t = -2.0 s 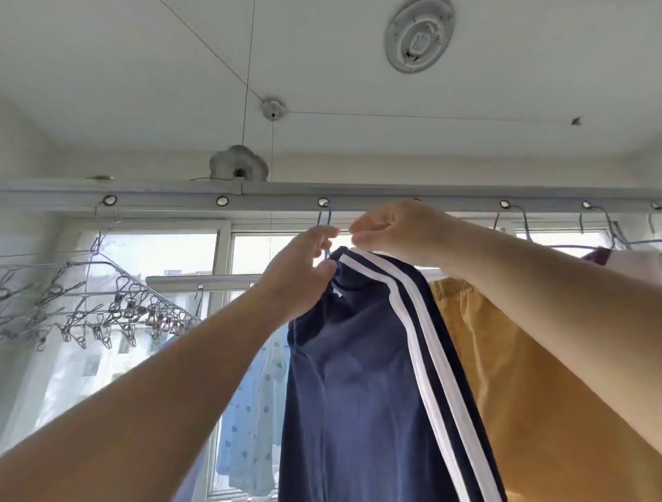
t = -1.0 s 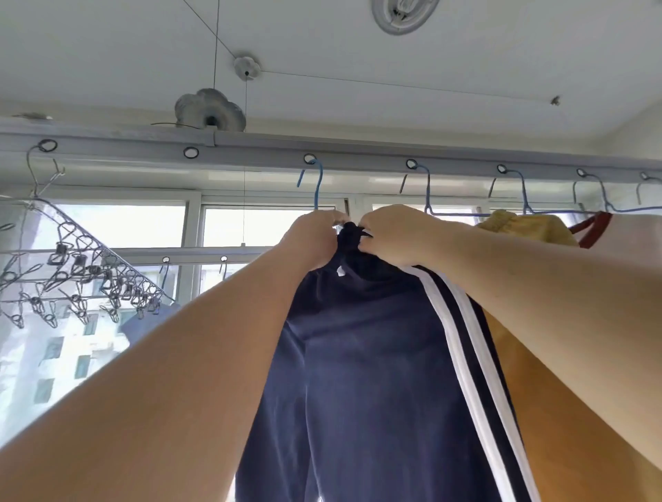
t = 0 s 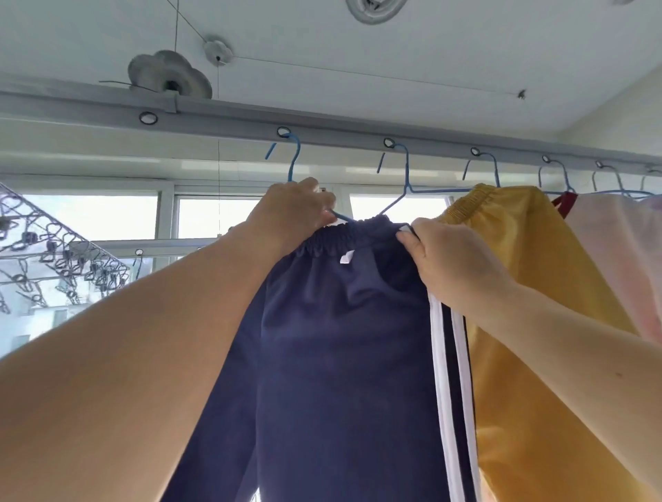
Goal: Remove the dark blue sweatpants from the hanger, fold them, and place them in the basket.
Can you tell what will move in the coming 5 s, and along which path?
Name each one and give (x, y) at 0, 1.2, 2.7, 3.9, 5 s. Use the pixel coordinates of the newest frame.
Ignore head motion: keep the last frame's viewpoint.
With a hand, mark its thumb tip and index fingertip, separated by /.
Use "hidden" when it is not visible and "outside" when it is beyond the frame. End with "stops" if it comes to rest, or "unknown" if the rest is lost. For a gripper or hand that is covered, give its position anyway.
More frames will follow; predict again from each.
dark blue sweatpants with white stripes: (346, 383) (316, 397) (339, 429) outside outside
blue wire hanger: (300, 197) (285, 212) (379, 185) hidden hidden
left hand: (332, 213)/(329, 201) (312, 228)/(321, 225) (345, 207)/(343, 175) outside outside
right hand: (398, 224)/(411, 244) (297, 235)/(325, 253) (366, 294)/(351, 267) outside outside

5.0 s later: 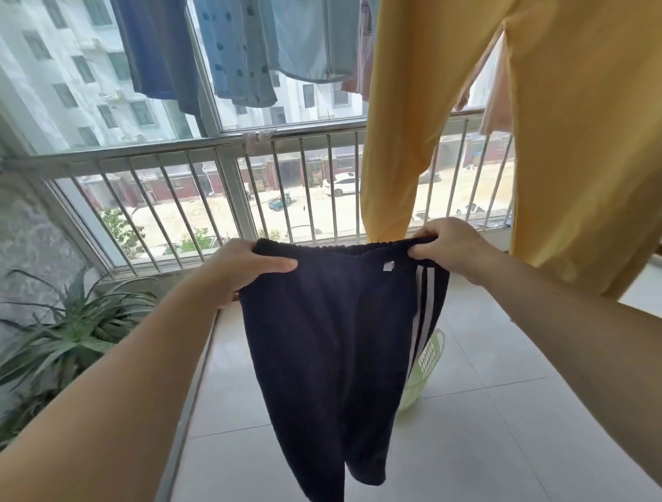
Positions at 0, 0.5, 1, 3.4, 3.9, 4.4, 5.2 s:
dark blue sweatpants with white stripes: (336, 352) (358, 341) (345, 347) (373, 263) (370, 261) (375, 267) (387, 306)
left hand: (297, 267)/(290, 262) (315, 252)/(311, 261) (313, 266)/(317, 251) (360, 258)/(362, 254) (365, 251)/(366, 252) (365, 268)/(367, 270) (378, 305)/(381, 298)
right hand: (408, 250)/(406, 244) (370, 235)/(379, 238) (349, 260)/(344, 233) (396, 249)/(390, 249) (393, 252)/(387, 251) (392, 274)/(387, 266) (407, 308)/(401, 297)

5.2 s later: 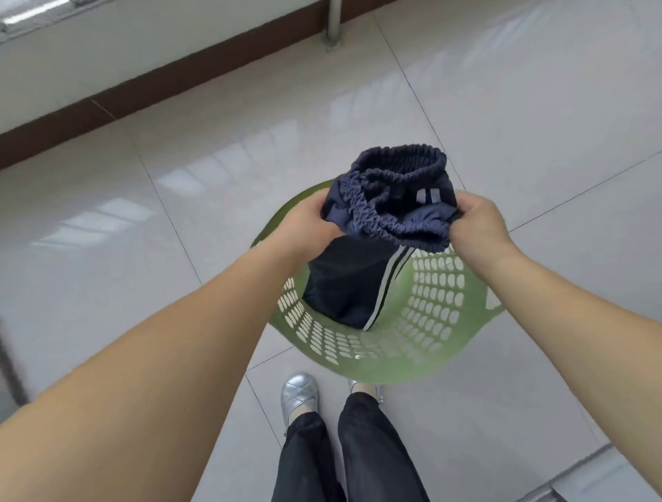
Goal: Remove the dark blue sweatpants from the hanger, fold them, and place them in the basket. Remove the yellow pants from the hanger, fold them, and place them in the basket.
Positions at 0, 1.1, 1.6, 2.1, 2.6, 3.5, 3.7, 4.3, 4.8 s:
dark blue sweatpants with white stripes: (381, 233) (359, 334) stops
left hand: (351, 232)/(356, 201) (324, 310)/(353, 262) unknown
right hand: (438, 225)/(417, 188) (368, 319)/(357, 270) unknown

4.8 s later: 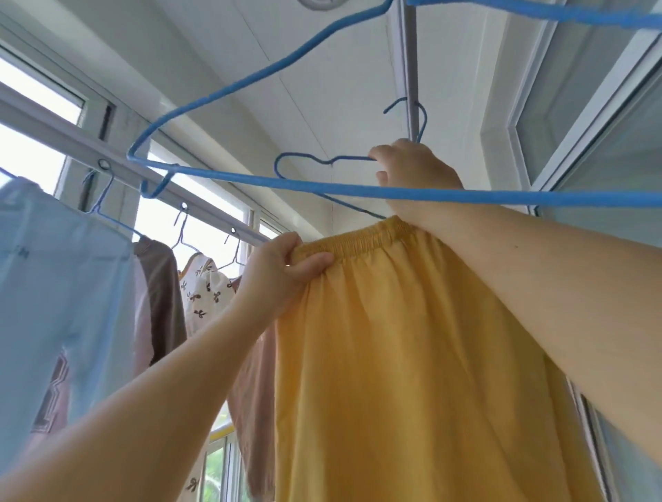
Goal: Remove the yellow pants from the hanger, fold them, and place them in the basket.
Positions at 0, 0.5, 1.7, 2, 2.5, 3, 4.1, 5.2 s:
yellow pants: (414, 383) (383, 484) outside outside outside outside outside outside
blue wire hanger: (388, 176) (360, 207) stops
left hand: (336, 253)/(306, 261) (380, 326)/(358, 311) outside outside outside outside outside outside
right hand: (387, 165)/(373, 153) (395, 289)/(374, 274) outside outside outside outside outside outside

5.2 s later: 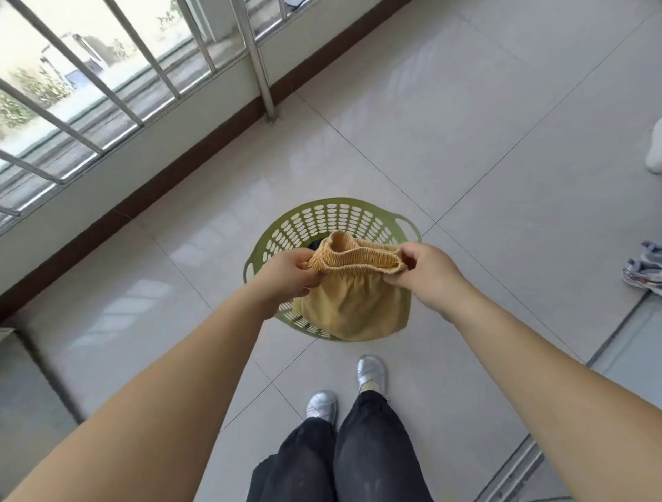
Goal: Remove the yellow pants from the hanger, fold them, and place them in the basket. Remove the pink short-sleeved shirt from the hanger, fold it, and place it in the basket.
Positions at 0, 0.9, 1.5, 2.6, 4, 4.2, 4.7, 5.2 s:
yellow pants: (355, 292) (341, 269) (353, 298) stops
left hand: (322, 274)/(329, 273) (315, 283)/(329, 269) (340, 271)/(352, 247) unknown
right hand: (381, 274)/(380, 262) (372, 285)/(360, 277) (371, 270)/(363, 252) unknown

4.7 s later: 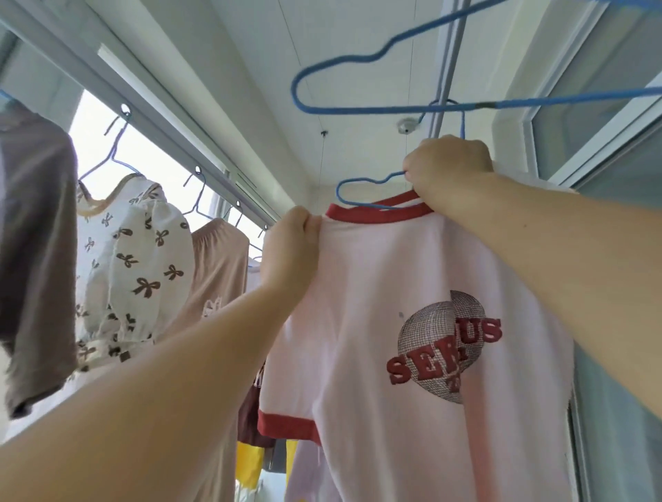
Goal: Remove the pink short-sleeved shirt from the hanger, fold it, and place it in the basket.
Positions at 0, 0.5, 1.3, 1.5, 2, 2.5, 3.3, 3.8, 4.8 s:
pink T-shirt with red trim: (424, 357) (413, 396) outside outside hidden outside hidden hidden hidden
blue wire hanger: (440, 181) (415, 173) hidden hidden hidden hidden hidden hidden hidden
left hand: (312, 211)/(313, 230) (354, 275)/(353, 283) outside outside outside outside unknown
right hand: (429, 162)/(418, 166) (409, 208)/(390, 184) outside outside outside outside unknown

